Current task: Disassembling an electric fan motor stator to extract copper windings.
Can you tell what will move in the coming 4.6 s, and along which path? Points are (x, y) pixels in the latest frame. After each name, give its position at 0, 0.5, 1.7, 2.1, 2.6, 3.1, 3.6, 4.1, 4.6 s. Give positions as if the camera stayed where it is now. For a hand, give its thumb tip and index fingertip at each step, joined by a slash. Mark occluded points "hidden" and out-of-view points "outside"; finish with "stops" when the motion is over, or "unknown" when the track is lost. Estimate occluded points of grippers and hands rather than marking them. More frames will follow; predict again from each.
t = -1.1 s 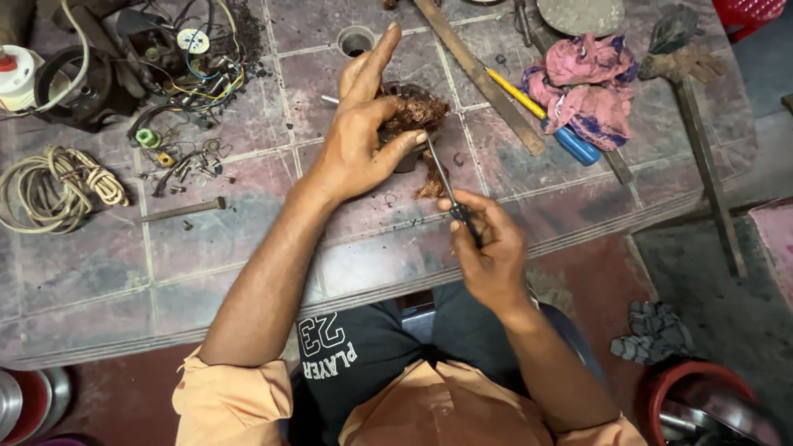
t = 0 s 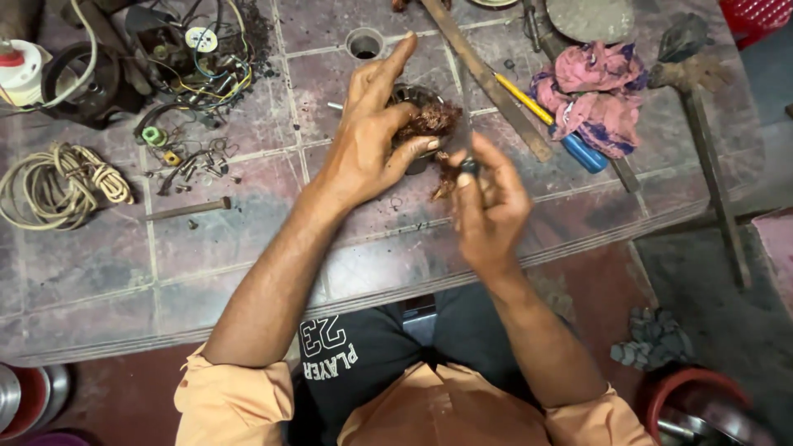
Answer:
black-handled screwdriver: (468, 161) (494, 199) (429, 213) (424, 213) (410, 202) (392, 175) (405, 176) (410, 170) (414, 170)
motor stator with copper windings: (419, 120) (410, 126) (380, 133) (370, 129) (370, 123) (382, 124) (382, 124) (385, 125) (392, 133)
left hand: (432, 151)/(417, 118) (419, 143)/(399, 124) (366, 165)/(364, 137) (349, 154)/(351, 125) (353, 148)/(361, 122) (370, 155)/(368, 128) (368, 153)/(374, 118) (374, 150)/(376, 113) (378, 160)/(380, 129)
right hand: (465, 174)/(476, 138) (487, 219)/(503, 184) (431, 225)/(432, 204) (431, 225)/(424, 200) (415, 215)/(409, 190) (381, 182)/(390, 171) (406, 188)/(396, 184) (414, 178)/(404, 189) (419, 179)/(408, 189)

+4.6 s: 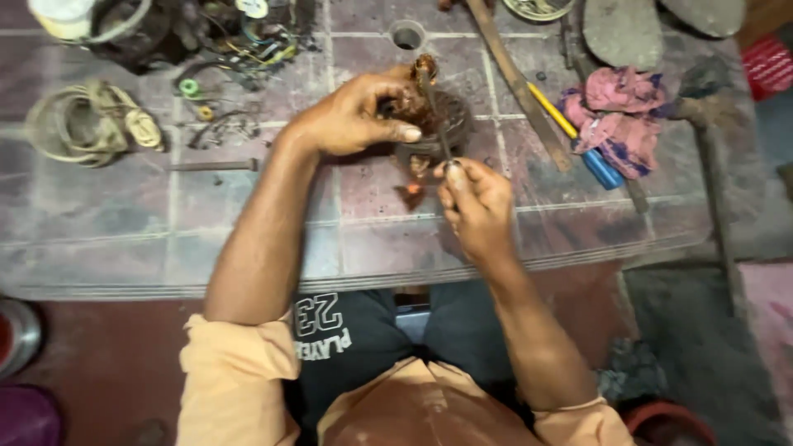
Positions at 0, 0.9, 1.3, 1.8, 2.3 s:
black-handled screwdriver: (449, 159) (464, 153) (476, 189) (473, 172) (463, 162)
left hand: (416, 143)/(422, 115) (428, 135)/(437, 101) (420, 123)/(436, 89) (429, 129)/(435, 104) (424, 138)/(434, 100)
right hand: (453, 168)/(439, 176) (466, 163)/(454, 173) (478, 203)/(466, 198) (475, 183)/(463, 183) (463, 173)/(456, 178)

